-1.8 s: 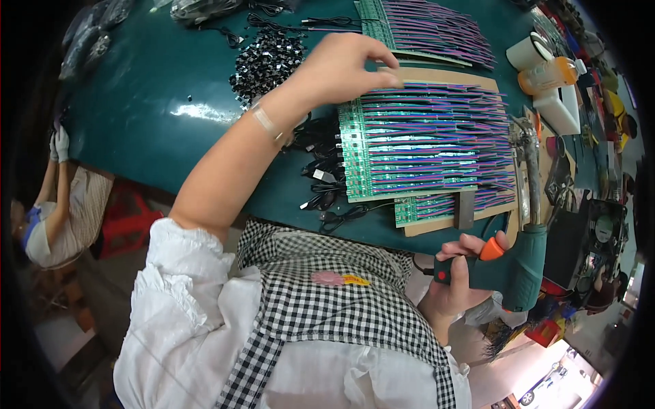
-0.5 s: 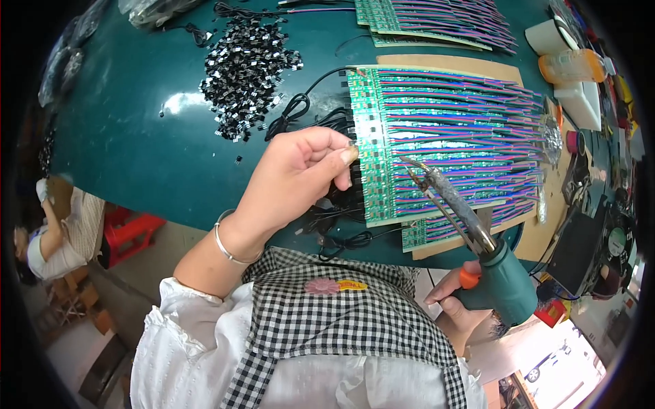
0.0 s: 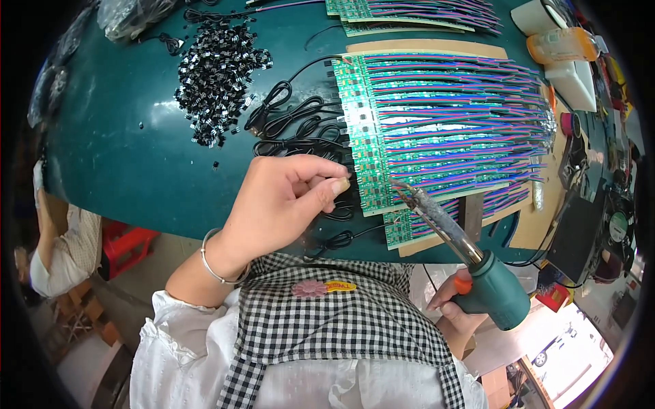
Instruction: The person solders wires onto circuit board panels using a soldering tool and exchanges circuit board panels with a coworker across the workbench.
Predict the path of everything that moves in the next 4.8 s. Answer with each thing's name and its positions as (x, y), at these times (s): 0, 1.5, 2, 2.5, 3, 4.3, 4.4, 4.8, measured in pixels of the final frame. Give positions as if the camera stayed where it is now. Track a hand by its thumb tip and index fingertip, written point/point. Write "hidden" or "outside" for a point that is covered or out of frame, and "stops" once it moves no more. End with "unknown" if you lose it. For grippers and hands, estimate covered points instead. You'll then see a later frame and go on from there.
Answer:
green soldering gun with orange trigger: (488, 276) (486, 280) (477, 286) (478, 288) (482, 288) (527, 282) (530, 277) (547, 271)
green circuit board panel with colored wires: (430, 130) (428, 134) (430, 133) (429, 134) (429, 132) (445, 127) (449, 139) (453, 133)
left hand: (337, 183)/(340, 180) (358, 200)/(359, 203) (359, 200)/(358, 211) (358, 203)/(359, 208) (358, 216)/(358, 211) (363, 126)/(379, 143) (369, 132)/(381, 153) (360, 115)/(363, 110)
right hand: (445, 310)/(463, 264) (445, 313)/(460, 271) (429, 314)/(445, 289) (438, 313)/(432, 311) (441, 316)/(458, 275) (479, 309)/(500, 270) (482, 309)/(503, 267) (499, 305)/(519, 261)

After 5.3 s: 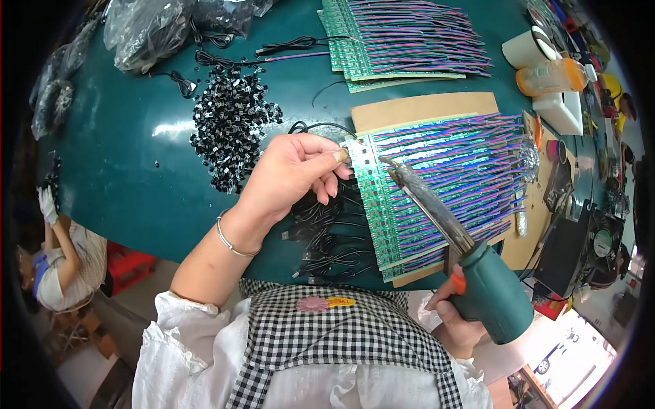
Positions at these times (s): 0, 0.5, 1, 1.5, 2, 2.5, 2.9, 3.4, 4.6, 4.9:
green soldering gun with orange trigger: (482, 268) (463, 235) (540, 256) (508, 268) (515, 183) (557, 238) (471, 206) (493, 228) (474, 257) (478, 256)
green circuit board panel with colored wires: (435, 186) (429, 182) (456, 199) (451, 203) (427, 171) (429, 163) (422, 160) (426, 159) (434, 164) (432, 163)
left hand: (342, 152)/(349, 161) (346, 154)/(350, 166) (389, 159)/(388, 174) (355, 171)/(354, 182) (337, 128)/(337, 139) (348, 133)/(350, 148) (346, 130)/(350, 140) (343, 131)/(348, 143) (354, 161)/(355, 170) (355, 161)/(354, 172)
right hand: (436, 305)/(461, 259) (424, 288)/(446, 246) (492, 295)/(510, 256) (467, 307)/(485, 263) (467, 235)/(487, 180) (486, 287)/(522, 221) (432, 261)/(453, 211) (444, 272)/(465, 227) (431, 294)/(449, 254) (435, 293)/(455, 254)

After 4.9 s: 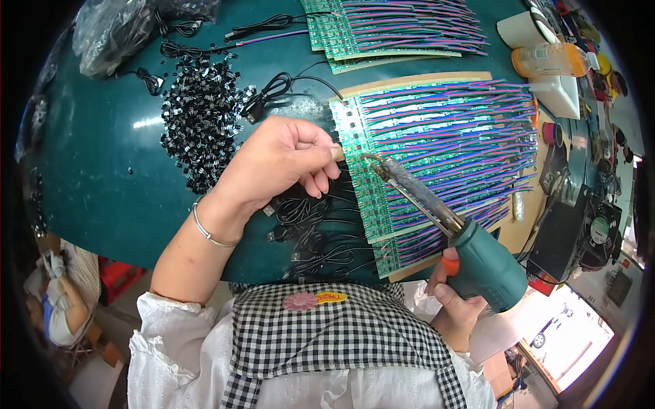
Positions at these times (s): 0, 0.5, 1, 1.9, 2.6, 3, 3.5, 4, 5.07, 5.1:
green soldering gun with orange trigger: (477, 248) (478, 253) (509, 249) (533, 256) (520, 254) (517, 253) (523, 252) (518, 264) (489, 281) (489, 283)
green circuit board panel with colored wires: (430, 153) (432, 155) (436, 158) (448, 52) hidden hidden hidden hidden hidden hidden
left hand: (340, 150)/(340, 162) (342, 149)/(339, 163) (341, 145)/(340, 147) (241, 6)/outside unknown
right hand: (433, 288)/(453, 245) (437, 293)/(455, 248) (461, 290)/(476, 239) (490, 284)/(507, 242) (476, 286)/(493, 241) (470, 284)/(488, 239) (475, 284)/(494, 241) (466, 297)/(489, 253) (448, 309)/(467, 270) (448, 309)/(466, 271)

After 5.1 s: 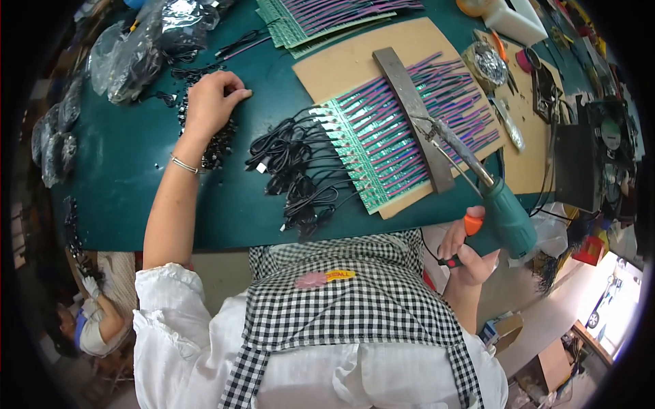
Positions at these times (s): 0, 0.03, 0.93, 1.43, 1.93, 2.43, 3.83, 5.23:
green soldering gun with orange trigger: (501, 207) (502, 209) (496, 206) (495, 216) (492, 213) (500, 205) (445, 181) (484, 255)
bundled black USB cable: (166, 99) (166, 99) (166, 99) (166, 99) (158, 126) (131, 177) (345, 228) (349, 188)
left hand: (245, 92)/(237, 89) (245, 91)/(237, 88) (155, 118)/(155, 112) (155, 90)/(143, 102) (149, 90)/(143, 99) (148, 78)/(158, 77) (369, 232)/(369, 225) (363, 188)/(356, 187)
right hand: (465, 248)/(475, 203) (464, 249)/(474, 204) (458, 248)/(468, 206) (453, 255)/(465, 213) (453, 254)/(465, 213) (453, 249)/(469, 203) (394, 229)/(421, 185) (457, 293)/(470, 252)

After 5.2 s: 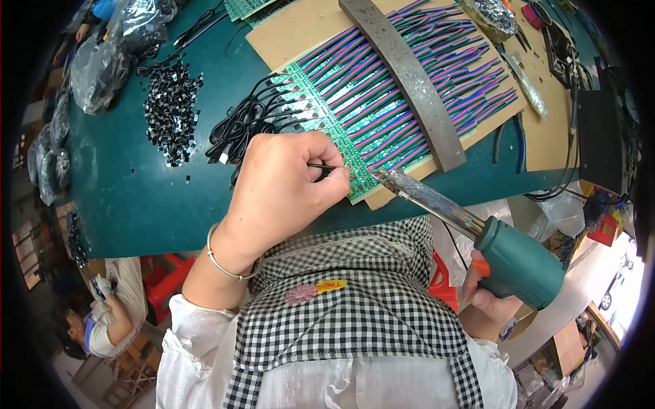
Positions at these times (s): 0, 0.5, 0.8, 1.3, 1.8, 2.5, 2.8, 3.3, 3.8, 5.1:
green soldering gun with orange trigger: (504, 251) (493, 247) (491, 243) (490, 244) (502, 246) (511, 244) (505, 247) (507, 251) (496, 252) (521, 234)
right hand: (469, 300)/(487, 245) (464, 299)/(477, 247) (460, 295)/(475, 248) (462, 295)/(484, 233) (468, 294)/(488, 238) (476, 295)/(487, 236) (469, 296)/(486, 238) (470, 300)/(487, 244) (468, 297)/(489, 248) (486, 287)/(494, 228)

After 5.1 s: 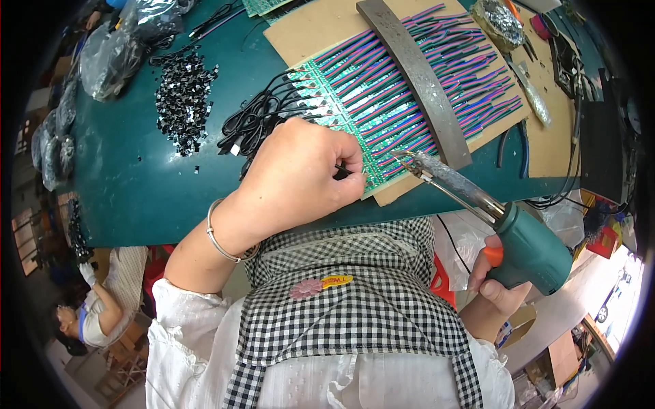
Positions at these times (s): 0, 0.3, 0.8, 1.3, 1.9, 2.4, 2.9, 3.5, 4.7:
green soldering gun with orange trigger: (522, 235) (537, 228) (538, 213) (533, 217) (519, 128) (485, 111) (482, 150) (451, 154) (494, 261)
bundled black USB cable: (341, 172) (276, 195) (276, 206) stops
bundled black USB cable: (166, 58) (166, 58) (166, 58) (177, 53) (247, 149) (368, 196) (321, 227) (334, 227) (342, 191)
left hand: (351, 174)/(346, 171) (293, 199)/(294, 183) (157, 103)/(159, 96) (183, 52)/(181, 49) (254, 92)/(243, 91) (363, 203)/(371, 189) (357, 233)/(353, 231) (365, 229)/(363, 227) (353, 183)/(347, 187)
right hand: (488, 286)/(496, 230) (497, 281)/(505, 222) (501, 272)/(510, 210) (494, 274)/(506, 216) (443, 196)/(477, 141) (410, 187)/(451, 124) (405, 222)/(434, 158) (397, 221)/(400, 213) (466, 289)/(470, 271)

